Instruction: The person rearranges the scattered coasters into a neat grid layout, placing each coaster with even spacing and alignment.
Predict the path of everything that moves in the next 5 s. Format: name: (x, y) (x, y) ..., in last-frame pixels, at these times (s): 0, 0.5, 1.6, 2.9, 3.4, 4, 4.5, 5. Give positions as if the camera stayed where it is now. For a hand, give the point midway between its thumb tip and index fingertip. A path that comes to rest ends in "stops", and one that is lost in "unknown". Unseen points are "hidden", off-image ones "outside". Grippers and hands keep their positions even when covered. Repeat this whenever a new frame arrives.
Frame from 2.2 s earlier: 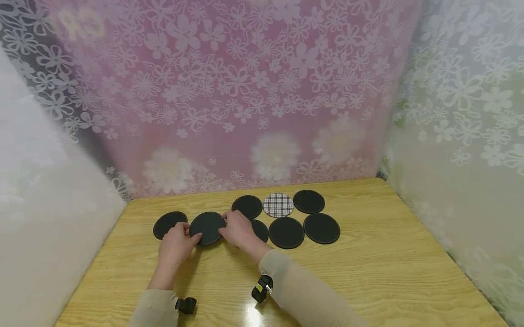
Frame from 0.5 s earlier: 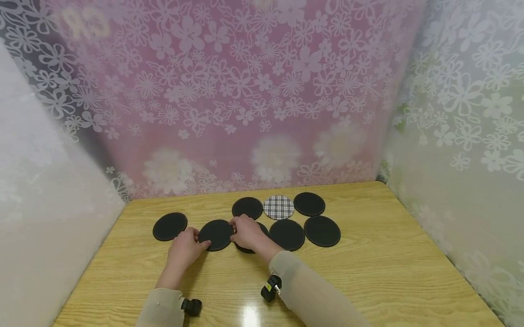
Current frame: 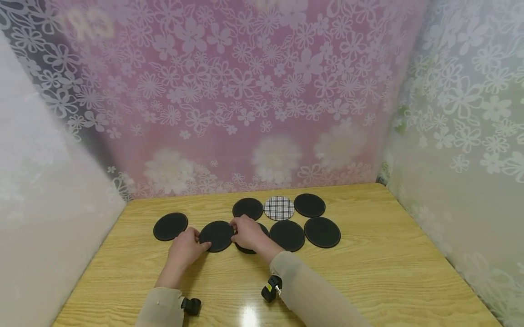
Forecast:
round black coaster: (170, 226) (170, 226) (170, 226) (170, 226) (171, 226) (174, 227) (181, 226) (184, 225)
left hand: (211, 240) (210, 241) (205, 229) (173, 220) (169, 225) (169, 233) (176, 231) (179, 230)
right hand: (236, 231) (236, 232) (235, 225) (211, 216) (208, 218) (207, 221) (207, 225) (204, 227)

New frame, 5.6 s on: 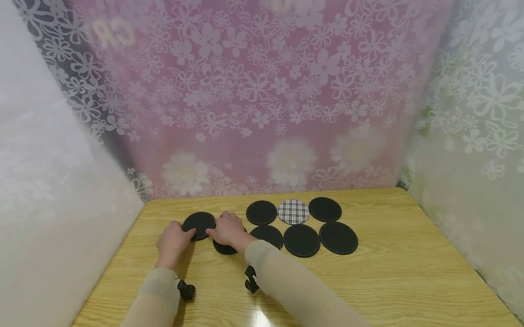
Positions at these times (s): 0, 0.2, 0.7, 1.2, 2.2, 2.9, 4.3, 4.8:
round black coaster: (199, 226) (199, 225) (200, 224) (199, 222) (218, 210) (230, 209) stops
left hand: (194, 229) (194, 228) (194, 226) (193, 225) (212, 215) (224, 215) stops
right hand: (218, 227) (219, 225) (220, 228) (218, 220) (238, 205) (248, 205) stops

